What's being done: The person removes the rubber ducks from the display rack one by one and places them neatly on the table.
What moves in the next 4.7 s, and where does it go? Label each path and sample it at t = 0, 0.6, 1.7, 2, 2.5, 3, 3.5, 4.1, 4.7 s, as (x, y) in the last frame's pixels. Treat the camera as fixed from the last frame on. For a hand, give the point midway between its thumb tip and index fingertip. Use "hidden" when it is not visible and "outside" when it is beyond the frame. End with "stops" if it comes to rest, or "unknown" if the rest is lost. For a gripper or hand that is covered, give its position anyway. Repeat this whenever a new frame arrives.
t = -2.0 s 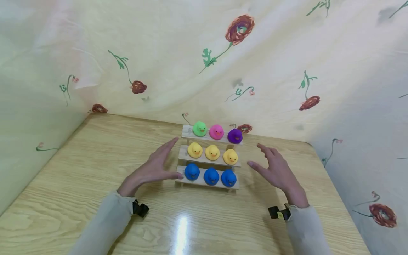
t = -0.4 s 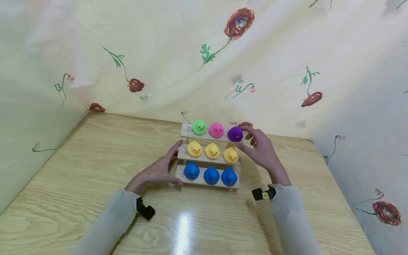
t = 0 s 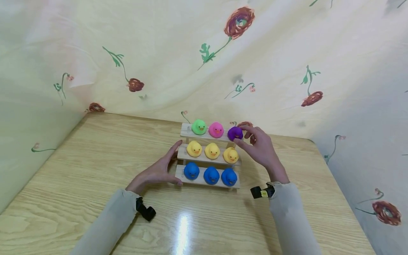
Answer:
purple rubber duck: (235, 134) (235, 134) (253, 137) (254, 141) (252, 147) (250, 150) (248, 153) (246, 155) (246, 156)
right hand: (243, 134) (243, 134) (261, 137) (262, 141) (260, 147) (258, 151) (257, 154) (254, 156) (254, 157)

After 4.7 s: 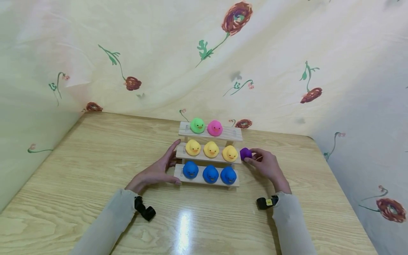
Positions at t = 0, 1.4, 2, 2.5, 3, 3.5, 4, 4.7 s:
right hand: (254, 155) (254, 138) (246, 132) (236, 131) (230, 128) (226, 128) (223, 128) (222, 128)

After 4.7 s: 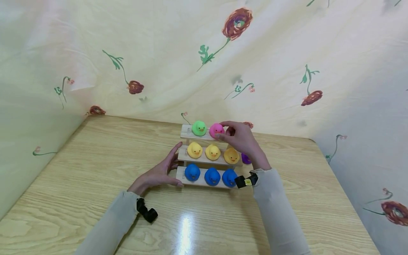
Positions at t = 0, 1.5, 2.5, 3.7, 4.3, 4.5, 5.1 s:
pink rubber duck: (217, 131) (237, 133) (259, 138) (265, 150) (265, 153) (264, 154) (262, 158)
right hand: (223, 131) (244, 132) (267, 139) (274, 149) (273, 153) (273, 154) (271, 158)

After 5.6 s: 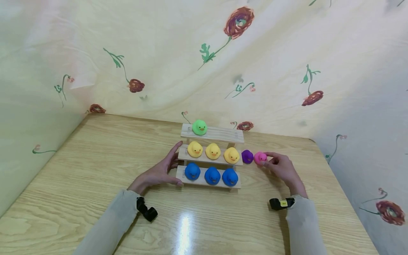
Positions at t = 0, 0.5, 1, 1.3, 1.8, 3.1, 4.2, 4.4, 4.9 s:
right hand: (269, 158) (268, 159) (272, 156) (271, 149) (262, 137) (223, 126) (208, 127) stops

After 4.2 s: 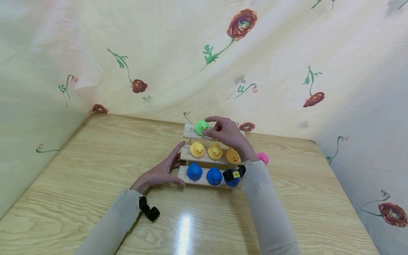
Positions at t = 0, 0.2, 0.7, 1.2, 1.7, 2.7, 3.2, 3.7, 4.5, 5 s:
green rubber duck: (201, 128) (202, 128) (203, 128) (208, 128) (215, 129) (231, 131) (244, 131) (258, 135) (273, 147) (277, 154)
right hand: (210, 127) (209, 127) (210, 128) (215, 128) (223, 128) (240, 130) (252, 130) (266, 135) (282, 147) (285, 154)

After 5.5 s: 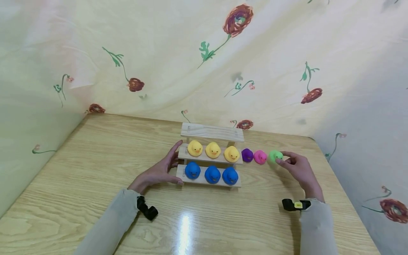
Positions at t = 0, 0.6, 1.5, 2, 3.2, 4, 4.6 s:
yellow rubber duck: (231, 154) (231, 154) (231, 154) (231, 154) (231, 154) (232, 153) (239, 150)
right hand: (285, 156) (282, 158) (285, 152) (278, 144) (244, 152) (239, 155) (247, 152)

